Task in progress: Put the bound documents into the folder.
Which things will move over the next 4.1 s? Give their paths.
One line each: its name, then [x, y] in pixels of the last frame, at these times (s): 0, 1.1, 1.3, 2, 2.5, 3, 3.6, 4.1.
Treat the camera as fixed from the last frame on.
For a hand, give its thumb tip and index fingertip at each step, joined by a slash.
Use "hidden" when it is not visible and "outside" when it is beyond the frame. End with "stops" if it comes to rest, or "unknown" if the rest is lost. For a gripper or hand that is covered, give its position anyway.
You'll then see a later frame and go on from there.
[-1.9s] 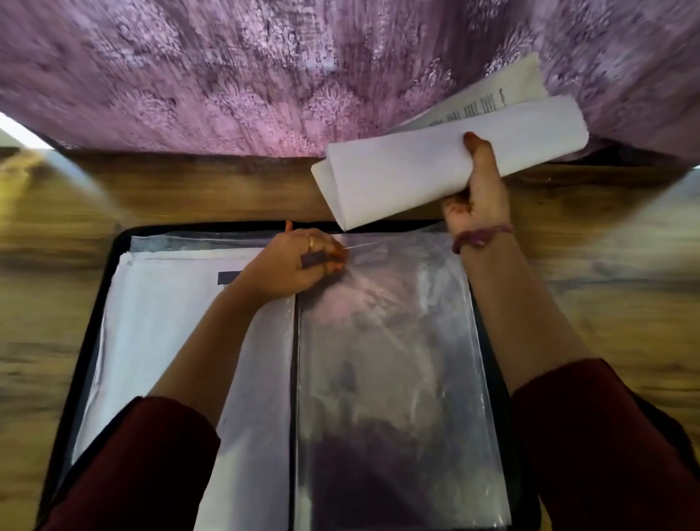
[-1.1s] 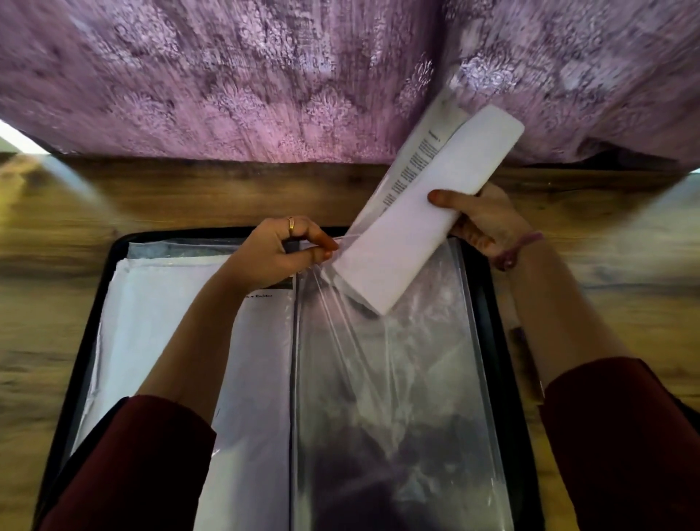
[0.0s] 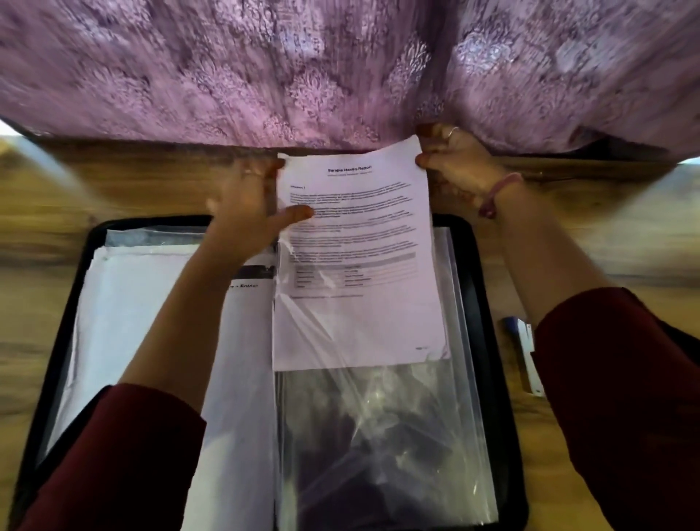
thin stapled health report: [357, 257] [374, 325] [372, 327] [369, 376] [377, 383] [377, 379] [385, 380] [387, 397]
left hand: [314, 207]/[287, 176] [355, 241]/[338, 233] [307, 239]/[302, 234] [305, 233]/[294, 236] [330, 251]/[304, 251] [328, 243]/[310, 235] [494, 475]/[451, 390] [438, 444]/[438, 415]
right hand: [417, 164]/[412, 136] [423, 204]/[409, 196] [421, 210]/[410, 201] [429, 268]/[401, 244] [423, 260]/[410, 251] [421, 243]/[419, 237] [438, 271]/[447, 238] [452, 407]/[464, 395]

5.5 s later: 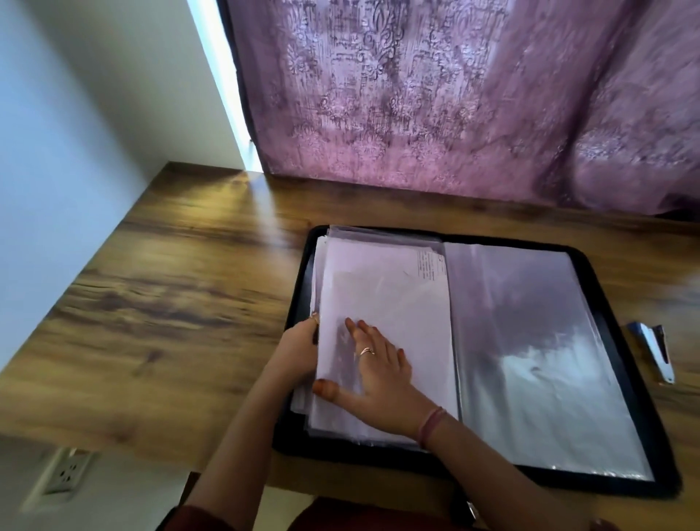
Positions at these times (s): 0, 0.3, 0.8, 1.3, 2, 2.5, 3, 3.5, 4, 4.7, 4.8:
thin stapled health report: [385, 328] [366, 338] stops
thick bound internship document: [311, 307] [310, 260] [376, 243] [512, 331] [537, 346] [542, 357] [540, 360] [549, 360] [560, 361] [581, 327] [587, 323]
left hand: [334, 341]/[332, 322] [303, 303]/[312, 276] [341, 255]/[361, 201] [478, 332]/[475, 297] [500, 352]/[485, 309] [514, 363]/[490, 309] [466, 285]/[473, 286] [505, 334]/[487, 286] [512, 334]/[517, 303] [588, 308]/[570, 282] [597, 302]/[579, 275]
right hand: [317, 385]/[348, 317] [319, 374]/[345, 315] [424, 266]/[399, 262] [561, 317]/[535, 307] [589, 310]/[587, 306] [575, 323]/[563, 315] [575, 324]/[560, 316] [582, 336]/[565, 328] [607, 312]/[572, 318] [612, 307]/[567, 300] [598, 299]/[556, 297]

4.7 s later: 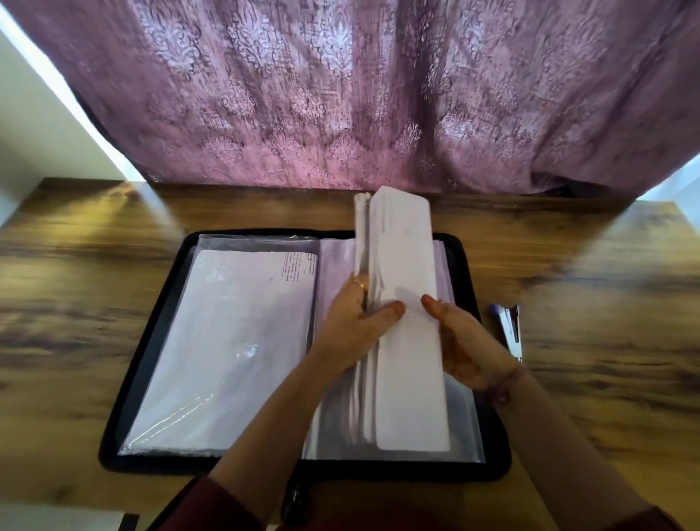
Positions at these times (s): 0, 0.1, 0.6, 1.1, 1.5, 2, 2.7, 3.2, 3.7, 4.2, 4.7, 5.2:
thick bound internship document: [399, 320] [412, 314] [440, 265] [423, 258] [416, 200] [414, 194] [397, 227] [381, 255] [370, 259] [371, 273] [376, 263] [383, 302]
left hand: [404, 300]/[391, 275] [416, 293]/[402, 266] [333, 251]/[334, 234] [341, 244]/[342, 245] [349, 245]/[341, 238] [342, 247]/[339, 236] [349, 243]/[345, 237] [364, 210]/[361, 220] [337, 227]/[340, 220] [364, 215]/[355, 199] [406, 233]/[409, 232] [406, 222]/[405, 223]
right hand: [417, 297]/[396, 292] [414, 290]/[398, 289] [440, 250]/[426, 258] [424, 257]/[420, 250] [420, 189]/[418, 193] [404, 188]/[408, 187] [394, 220]/[397, 213] [387, 247]/[378, 237] [380, 138]/[385, 165] [418, 200]/[397, 194] unknown

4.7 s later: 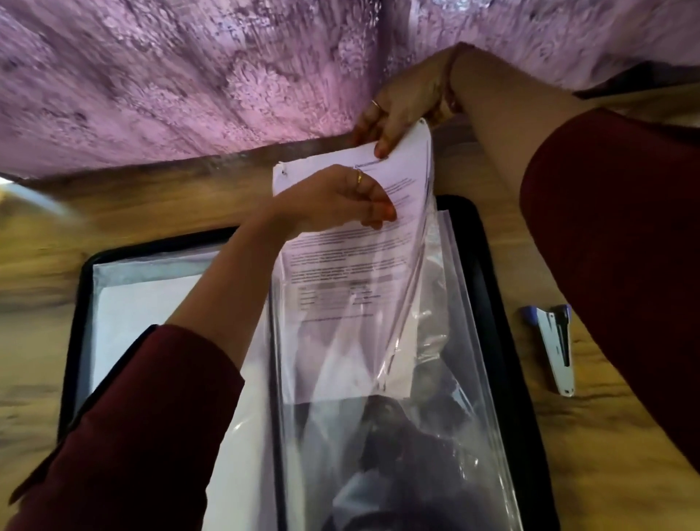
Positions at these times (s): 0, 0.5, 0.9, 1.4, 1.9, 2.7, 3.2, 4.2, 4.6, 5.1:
thin stapled health report: [142, 323] [142, 323] [142, 323] [142, 323] [142, 323] [142, 323] [142, 323] [132, 474] [197, 439] [372, 436]
thick bound internship document: [352, 268] [371, 321] [382, 357] [380, 361] [383, 394] [388, 413] [379, 421] [379, 421] [379, 421] hidden
left hand: [390, 215]/[396, 213] [388, 197]/[388, 198] [397, 203]/[389, 202] [306, 253]/[297, 242] [305, 233]/[299, 244] [404, 513]/[344, 420] outside/[386, 431] [50, 487]/[74, 475] [115, 476]/[97, 442] [100, 480]/[108, 462]

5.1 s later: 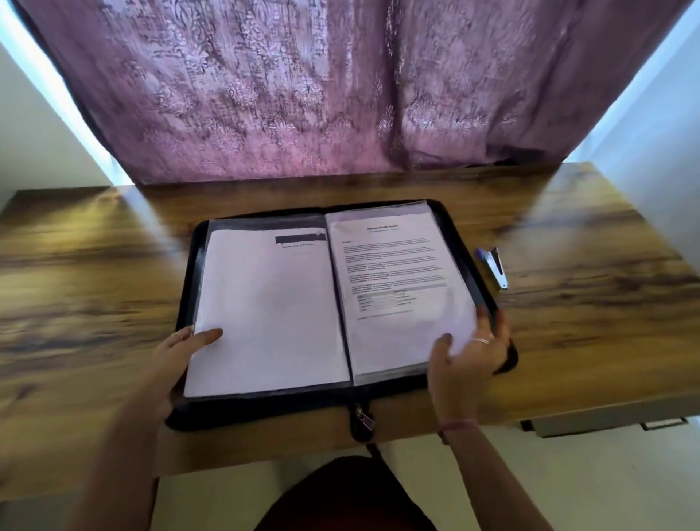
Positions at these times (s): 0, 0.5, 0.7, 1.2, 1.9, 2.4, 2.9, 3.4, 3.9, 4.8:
black zip folder with plastic sleeves: [341, 307] [341, 307] [341, 307] [341, 307] [341, 306] [386, 292] [424, 288] [414, 275] [410, 277] [408, 275]
left hand: [221, 331]/[219, 330] [218, 332]/[253, 330] [329, 345]/[345, 348] [397, 346]/[378, 299] [214, 337]/[181, 342] [368, 396]/[335, 322] [435, 382]/[420, 321] [424, 364]/[405, 305] [334, 353]/[330, 343] [336, 396]/[344, 391]
right hand: [449, 332]/[480, 306] [402, 348]/[419, 310] [411, 339]/[426, 305] [472, 336]/[481, 319] [340, 355]/[355, 318] [387, 348]/[401, 309] [479, 343]/[501, 344] [441, 326]/[509, 317] [438, 341]/[459, 321] [347, 397]/[351, 398]

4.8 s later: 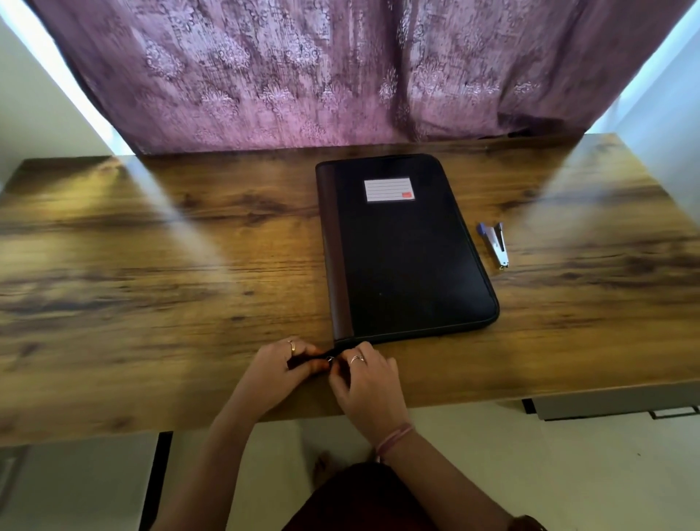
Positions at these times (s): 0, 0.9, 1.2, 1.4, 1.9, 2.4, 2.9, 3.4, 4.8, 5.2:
black zip folder with plastic sleeves: [399, 246] [400, 243] [399, 245] [400, 243] [406, 243] [394, 252] [387, 265] [385, 272] [387, 253] [384, 252]
left hand: [323, 365]/[330, 360] [432, 331]/[408, 254] [465, 326]/[455, 268] [463, 328]/[455, 272] [471, 287]/[450, 256] [430, 240]/[402, 204] [425, 260]/[401, 219] [427, 258]/[402, 217] [403, 323]/[389, 262] [407, 308]/[385, 255]
right hand: [333, 366]/[338, 368] [477, 328]/[485, 335] [496, 326]/[496, 327] [508, 302]/[507, 303] [486, 257]/[484, 256] [481, 275]/[474, 267] [468, 246]/[468, 254] [442, 177]/[441, 177] [409, 282]/[416, 256] [412, 292]/[419, 262]

